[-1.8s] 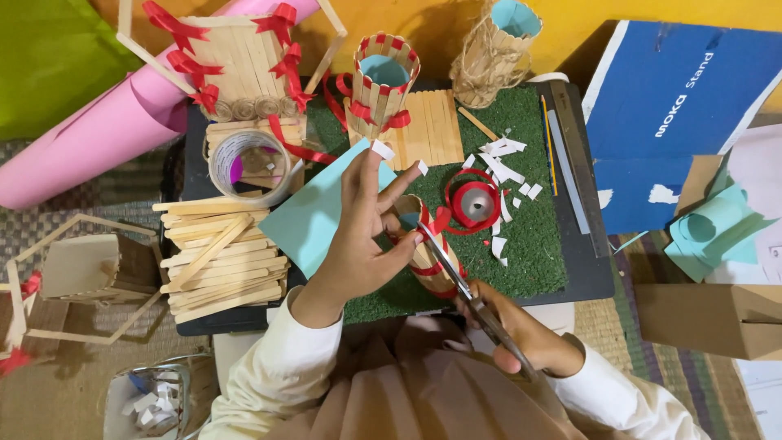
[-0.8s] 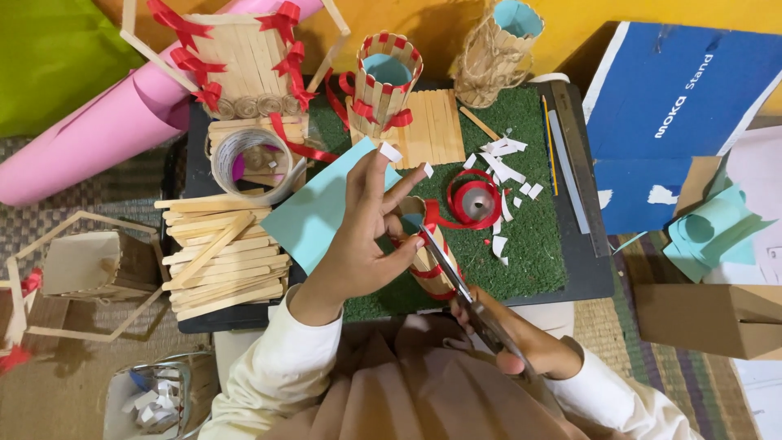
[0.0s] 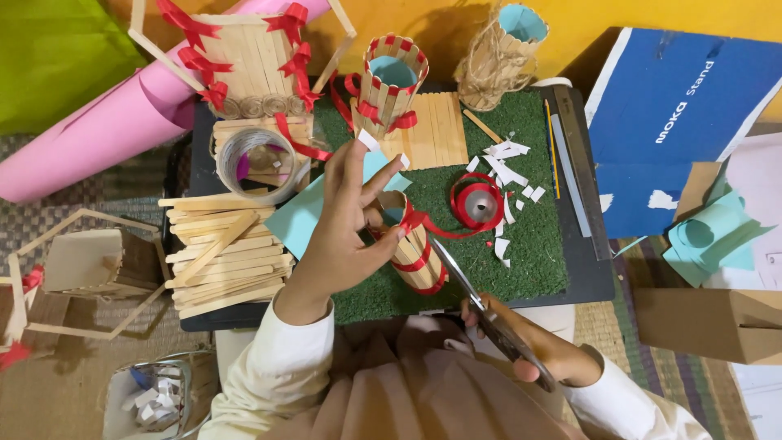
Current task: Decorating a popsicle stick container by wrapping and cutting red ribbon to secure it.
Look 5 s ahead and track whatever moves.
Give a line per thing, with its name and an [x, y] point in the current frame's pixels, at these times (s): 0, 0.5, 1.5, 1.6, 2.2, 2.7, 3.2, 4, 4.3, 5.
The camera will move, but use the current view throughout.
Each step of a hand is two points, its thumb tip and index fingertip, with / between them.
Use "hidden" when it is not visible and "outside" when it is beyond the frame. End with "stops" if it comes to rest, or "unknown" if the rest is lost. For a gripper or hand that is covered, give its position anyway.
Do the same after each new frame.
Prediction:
popsicle stick container with red ribbon bands: [414, 248] [422, 266] [415, 268] [416, 268] [400, 224] [414, 288] [403, 272] [404, 214] [404, 212] [395, 218]
dark-handled scissors: [479, 306] [474, 306] [473, 310] [474, 312] [537, 223] [533, 232] stops
small white tape piece: [404, 161] [424, 175] [425, 180] [425, 180] [433, 195] [440, 209] [440, 198] [434, 191] [445, 192] [434, 217]
small white tape piece: [368, 139] [393, 151] [397, 153] [395, 153] [403, 174] [410, 194] [412, 186] [372, 152] [383, 159] [382, 155]
left hand: [398, 232]/[365, 137] [410, 244]/[391, 150] [414, 246]/[394, 151] [410, 248]/[392, 150] [407, 224]/[400, 165] [413, 275]/[407, 182] [413, 261]/[407, 177] [405, 217]/[367, 140] [398, 218]/[378, 145] [397, 222]/[379, 147]
right hand: [539, 367]/[462, 316] [526, 369]/[459, 309] [526, 380]/[464, 318] [520, 382]/[470, 321] [531, 249]/[564, 235] [475, 221]/[462, 206] [444, 205]/[448, 207] [412, 226]/[436, 194] [413, 223]/[445, 193] [400, 238]/[429, 201]

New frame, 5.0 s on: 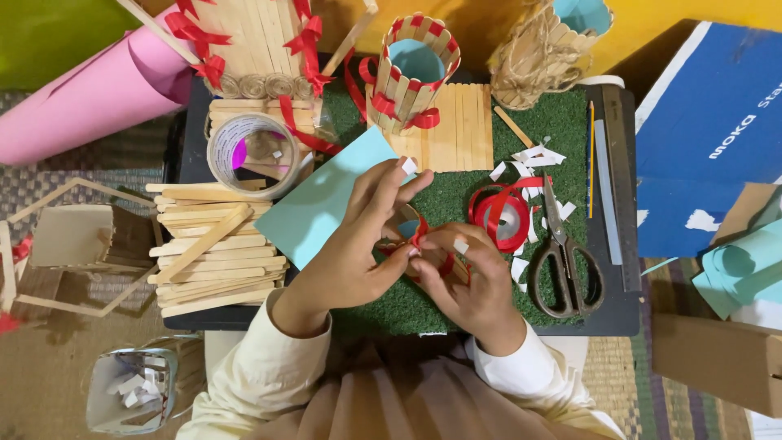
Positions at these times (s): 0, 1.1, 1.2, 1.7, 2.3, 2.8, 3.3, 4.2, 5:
popsicle stick container with red ribbon bands: [415, 242] [434, 277] [431, 299] [431, 311] [429, 314] [433, 316] [439, 287] [423, 285] [425, 291]
small white tape piece: [461, 244] [468, 263] [463, 285] [422, 289] [415, 292] [418, 297] [421, 277] [416, 267] [415, 261]
small white tape piece: [408, 166] [415, 176] [436, 193] [448, 206] [452, 218] [454, 228] [431, 206] [434, 197] [436, 194]
left hand: [416, 244]/[406, 160] [404, 267]/[413, 169] [408, 283]/[430, 190] [408, 290]/[438, 206] [413, 295]/[448, 213] [415, 301]/[450, 223] [405, 287]/[431, 206] [411, 274]/[434, 196] [412, 267]/[432, 191]
right hand: [417, 260]/[459, 229] [469, 274]/[471, 267] [465, 293]/[471, 288] [433, 291]/[436, 292] [428, 294]/[433, 284] [426, 291]/[452, 283] [452, 257]/[450, 239] [427, 271]/[431, 259] [426, 272]/[431, 260]

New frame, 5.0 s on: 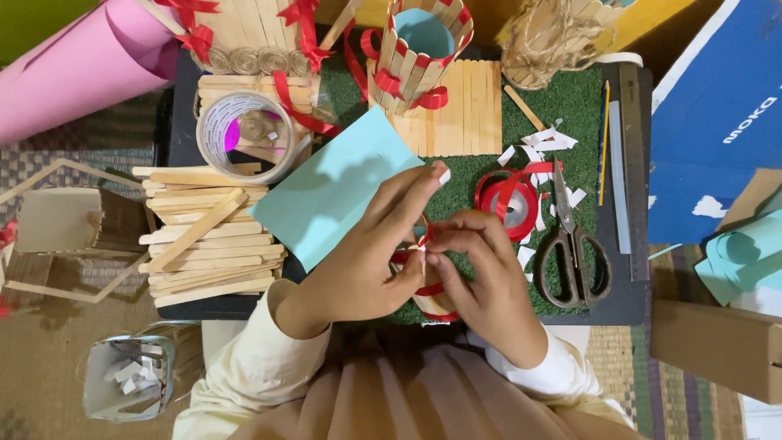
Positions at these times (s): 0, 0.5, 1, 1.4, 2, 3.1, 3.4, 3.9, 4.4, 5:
popsicle stick container with red ribbon bands: [430, 279] [428, 279] [427, 280] [422, 272] [400, 245] [464, 198] [484, 205] [455, 195] [414, 160] [433, 158]
small white tape piece: [419, 247] hidden hidden hidden hidden [408, 237] [435, 256] [454, 228] [433, 206] hidden
small white tape piece: [444, 176] [474, 230] [471, 229] [468, 228] [468, 259] [353, 154] [390, 139] [372, 146] [371, 146] [417, 213]
left hand: [416, 254]/[440, 174] [432, 277]/[472, 225] [430, 278]/[466, 226] [429, 279]/[459, 222] [430, 286]/[463, 253] [400, 215]/[340, 141] [431, 235]/[375, 135] [428, 216]/[359, 143] [426, 211]/[359, 144] [443, 232]/[423, 200]
right hand: [430, 258]/[436, 246] [444, 274]/[442, 261] [437, 274]/[445, 253] [445, 271]/[444, 257] [446, 271]/[461, 265] [502, 223]/[578, 187] [535, 209]/[605, 188] [500, 200]/[498, 189] [439, 215]/[435, 202] [457, 226]/[455, 223]

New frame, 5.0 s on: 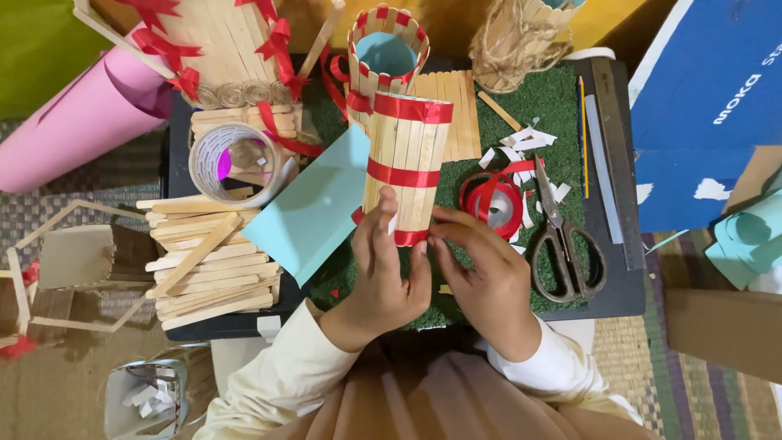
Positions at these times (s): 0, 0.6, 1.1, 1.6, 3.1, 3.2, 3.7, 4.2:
popsicle stick container with red ribbon bands: [403, 171] [398, 175] [398, 175] [401, 179] [422, 186] [420, 184] [423, 182] [412, 178]
small white tape piece: [392, 224] [391, 241] [400, 245] [409, 256] [421, 286] [418, 282] [413, 278] [392, 261]
left hand: [424, 240]/[391, 212] [422, 245]/[385, 228] [426, 244]/[398, 234] [429, 250]/[406, 246] [430, 260]/[423, 280] [429, 255]/[421, 270] [432, 256]/[418, 266] [430, 254]/[385, 247]
right hand: [434, 233]/[430, 230] [440, 234]/[433, 229] [441, 235]/[436, 234] [447, 238]/[440, 240] stops

